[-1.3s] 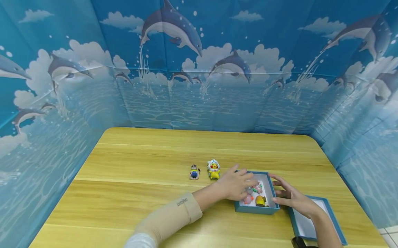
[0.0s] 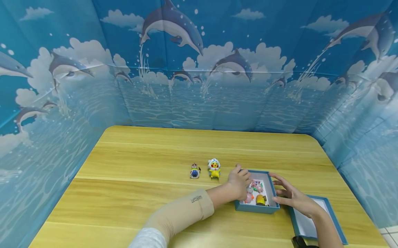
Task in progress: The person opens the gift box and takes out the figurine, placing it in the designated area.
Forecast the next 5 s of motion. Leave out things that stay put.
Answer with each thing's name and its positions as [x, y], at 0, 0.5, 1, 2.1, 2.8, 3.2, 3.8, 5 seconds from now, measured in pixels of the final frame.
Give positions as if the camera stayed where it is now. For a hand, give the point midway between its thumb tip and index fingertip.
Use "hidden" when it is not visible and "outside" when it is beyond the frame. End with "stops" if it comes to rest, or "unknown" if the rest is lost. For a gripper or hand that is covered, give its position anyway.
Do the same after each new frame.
small white duck figurine: hidden hidden hidden [252, 185] [244, 174] [230, 168] [201, 165] [175, 175]
left hand: [257, 188] [256, 189] [258, 188] [260, 183] [252, 172] [237, 165] [207, 163] [182, 174]

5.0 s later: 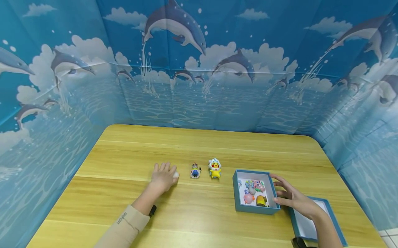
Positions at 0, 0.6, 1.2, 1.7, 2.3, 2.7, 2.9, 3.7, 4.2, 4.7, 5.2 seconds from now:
left hand: [183, 174] [185, 172] [186, 169] [187, 167] [186, 167] [187, 169] [188, 169] [188, 167] [188, 168] [189, 164] [205, 162]

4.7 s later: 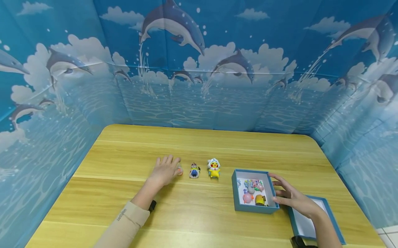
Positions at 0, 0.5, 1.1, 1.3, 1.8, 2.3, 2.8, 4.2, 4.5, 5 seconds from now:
left hand: [188, 165] [204, 163] [234, 173] [243, 178] [262, 191] [263, 193] [263, 194] [261, 192] [261, 195] [262, 196]

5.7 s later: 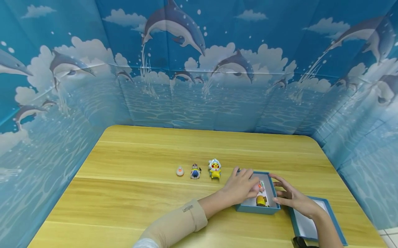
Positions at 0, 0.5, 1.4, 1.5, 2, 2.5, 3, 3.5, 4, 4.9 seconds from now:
small pink duck figurine: [256, 187] [242, 173] [199, 160] [194, 161] [174, 162] [169, 169] [165, 171] [163, 171] stops
left hand: [264, 188] [249, 173] [206, 161] [201, 161] [182, 163] [176, 167] [172, 170] [170, 171] [171, 169] [169, 172]

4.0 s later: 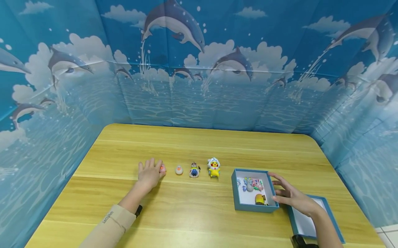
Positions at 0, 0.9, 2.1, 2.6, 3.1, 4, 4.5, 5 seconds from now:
left hand: [170, 168] [168, 170] [222, 167] [253, 182] [272, 197] [272, 199] stops

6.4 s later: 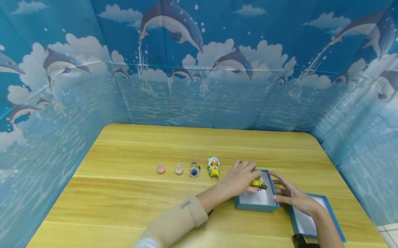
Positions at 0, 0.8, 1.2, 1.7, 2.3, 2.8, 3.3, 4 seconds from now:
yellow and black figurine: [257, 184] [231, 184] [222, 189] [217, 193] [216, 194] stops
left hand: [266, 184] [240, 183] [232, 188] [226, 192] [225, 192] [225, 195] [224, 194] [236, 184]

